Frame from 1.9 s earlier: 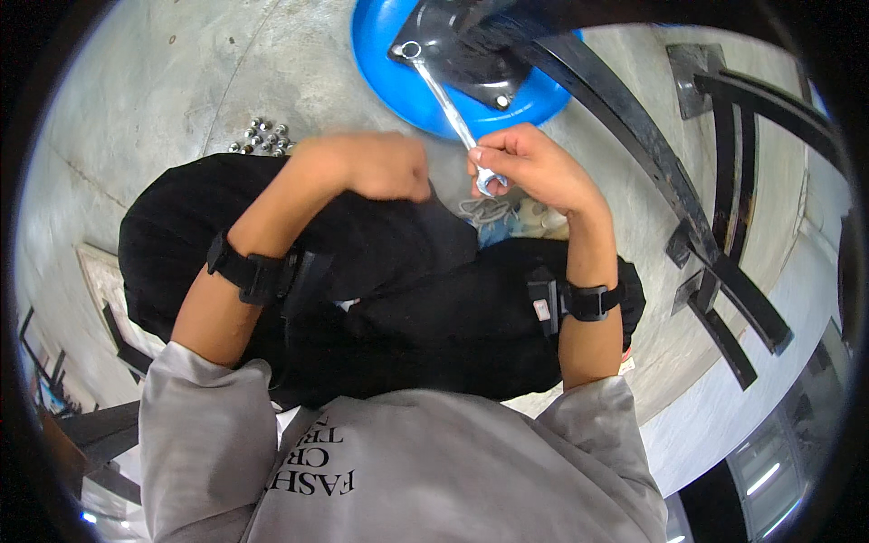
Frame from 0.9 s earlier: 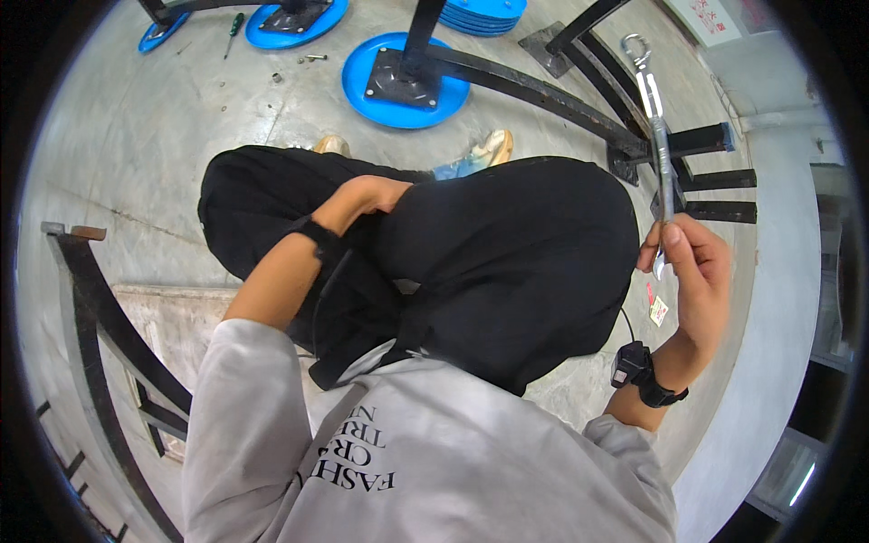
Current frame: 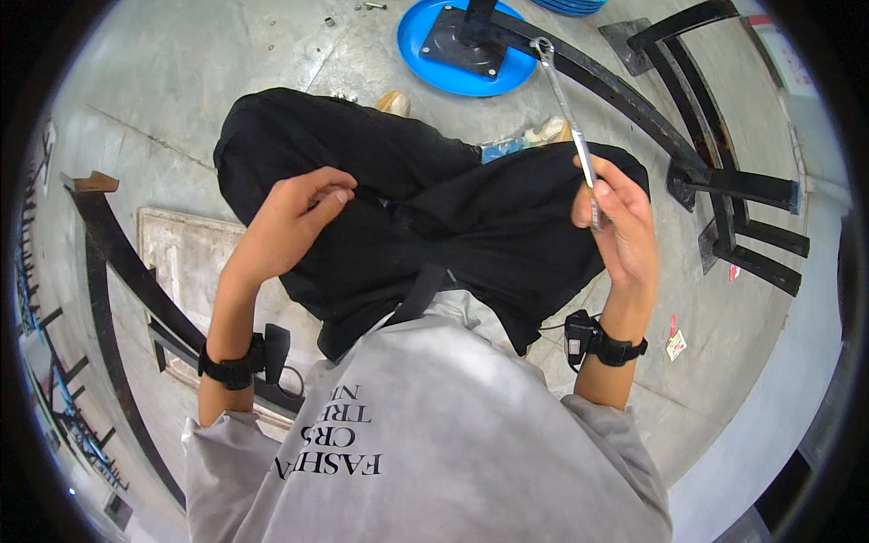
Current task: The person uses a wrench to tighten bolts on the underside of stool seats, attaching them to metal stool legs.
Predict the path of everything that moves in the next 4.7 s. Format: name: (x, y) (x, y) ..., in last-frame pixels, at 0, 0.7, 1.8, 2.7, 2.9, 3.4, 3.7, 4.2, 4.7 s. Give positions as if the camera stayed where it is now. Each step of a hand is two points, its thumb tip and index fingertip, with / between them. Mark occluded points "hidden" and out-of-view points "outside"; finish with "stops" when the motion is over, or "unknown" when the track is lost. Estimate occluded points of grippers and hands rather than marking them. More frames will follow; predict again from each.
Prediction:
silver combination wrench: (573, 125) (441, 79) (439, 92) (469, 77) (463, 82) (468, 66) (454, 93) (444, 107) (464, 75)
left hand: (348, 192)/(351, 186) (432, 99)/(436, 94) (432, 92)/(426, 70) (442, 100)/(432, 70) (445, 96)/(432, 69) (447, 88)/(429, 64) (442, 85)/(408, 62) (430, 77)/(409, 62) (430, 75)/(420, 63)
right hand: (602, 183)/(577, 169) (452, 102)/(446, 111) (446, 102)/(441, 113) (491, 80)/(496, 90) (486, 90)/(488, 101) (467, 73)/(470, 88) (452, 88)/(449, 96) (442, 85)/(436, 97) (462, 79)/(468, 92)

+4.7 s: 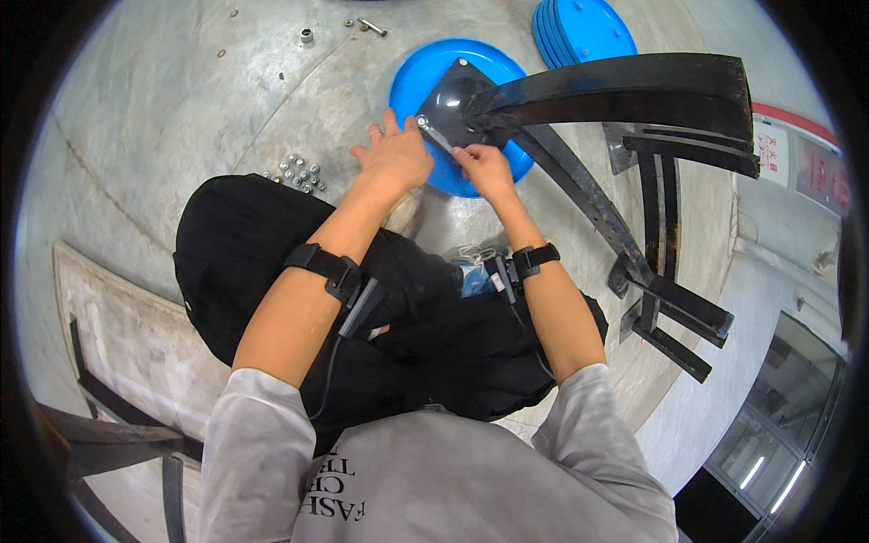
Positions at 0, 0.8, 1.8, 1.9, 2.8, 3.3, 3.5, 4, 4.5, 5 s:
silver combination wrench: (451, 149) (426, 177) (425, 175) (421, 174) (421, 172) (442, 165) (457, 151) (446, 151) (431, 172) (422, 176)
left hand: (418, 151)/(406, 124) (421, 168)/(397, 124) (413, 174)/(410, 121) (413, 168)/(412, 121) (399, 156)/(416, 120) (406, 141)/(403, 104) unknown
right hand: (448, 155)/(449, 170) (429, 167)/(423, 173) (428, 159)/(414, 173) (426, 160)/(413, 173) (423, 189)/(415, 202) (458, 188)/(453, 206) (486, 170)/(484, 179) (476, 192)/(467, 182) (443, 204)/(436, 200) (427, 210)/(421, 204)

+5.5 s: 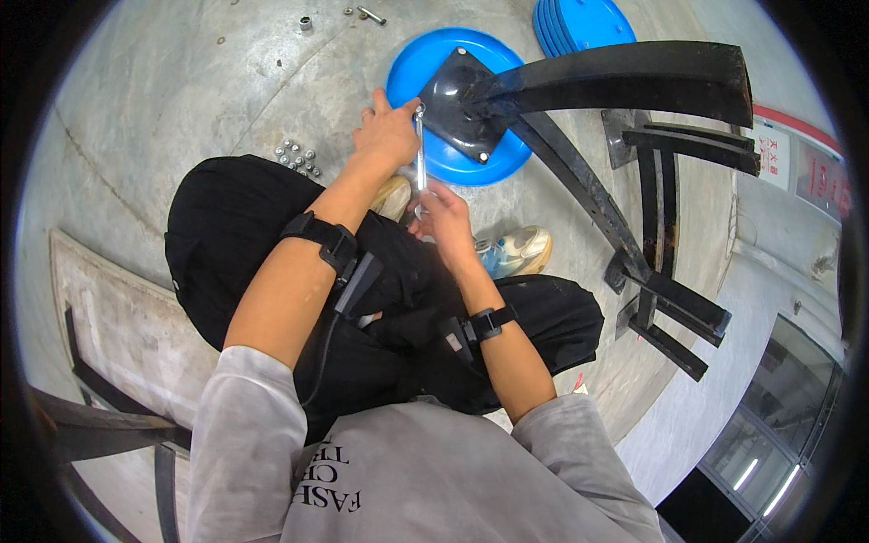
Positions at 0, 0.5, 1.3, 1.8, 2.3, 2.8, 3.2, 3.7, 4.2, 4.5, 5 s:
silver combination wrench: (421, 162) (417, 162) (465, 132) (444, 152) (434, 154) (418, 160) (459, 140) (471, 131) (445, 145) (434, 155) (420, 161)
right hand: (426, 194)/(417, 191) (420, 192)/(410, 195) (513, 147)/(510, 152) (476, 190)/(475, 185) (449, 199)/(450, 193) (425, 203)/(425, 199) (501, 169)/(497, 169) (513, 155)/(508, 152) (472, 187)/(466, 184) (454, 197)/(450, 195) (429, 201)/(424, 202)

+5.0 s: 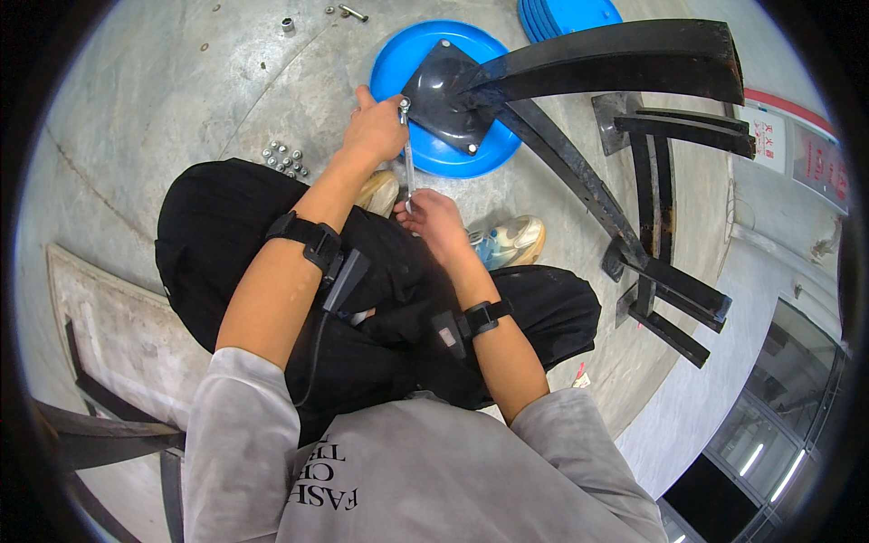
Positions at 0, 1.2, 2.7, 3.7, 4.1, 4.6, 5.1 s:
silver combination wrench: (407, 156) (426, 142) hidden (407, 153) (425, 147) (470, 133) (416, 152)
right hand: (419, 195)/(413, 197) (451, 181)/(449, 177) (393, 199)/(389, 188) (410, 172)/(401, 176) (450, 179)/(445, 180) (508, 168)/(500, 168) (434, 193)/(431, 189)

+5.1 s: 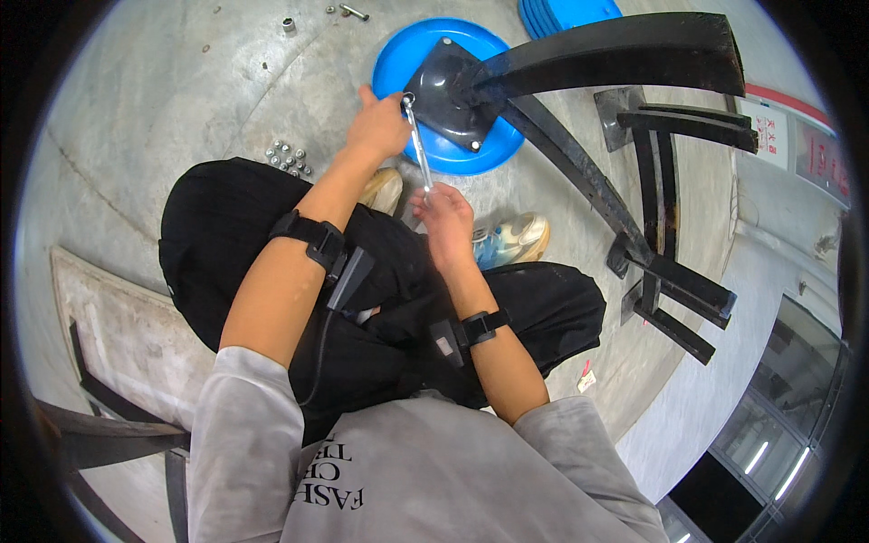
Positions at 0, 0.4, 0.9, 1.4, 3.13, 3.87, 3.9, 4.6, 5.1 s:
silver combination wrench: (420, 149) (412, 154) (419, 152) (451, 123) (441, 136) (449, 130) (448, 130) (453, 123) (456, 118)
right hand: (438, 191)/(435, 186) (418, 198)/(416, 193) (434, 191)/(429, 191) (501, 142)/(498, 143) (477, 170)/(476, 169) (496, 159)/(491, 155) (496, 158)/(491, 155) unknown

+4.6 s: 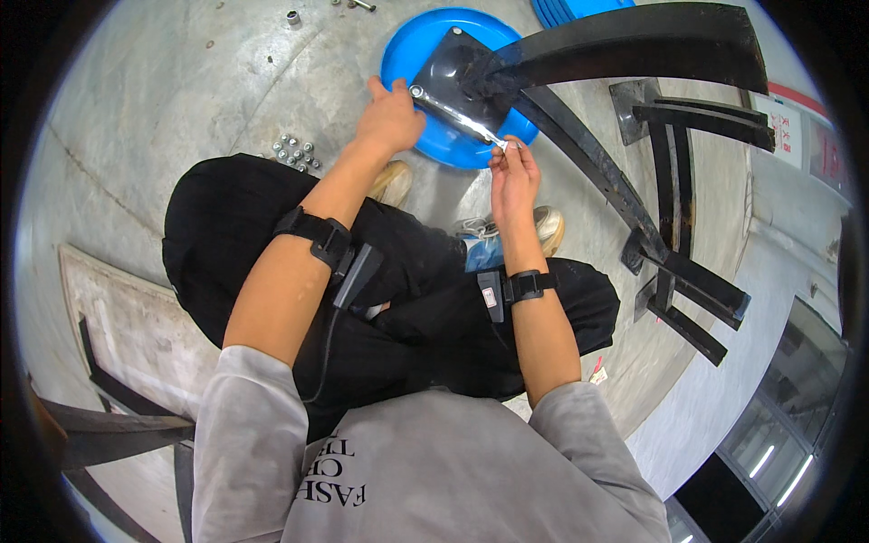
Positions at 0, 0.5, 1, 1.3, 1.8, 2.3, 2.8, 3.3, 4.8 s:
silver combination wrench: (464, 115) (467, 110) (493, 107) (450, 115) (432, 138) (425, 147) (465, 114) (478, 108) (446, 133)

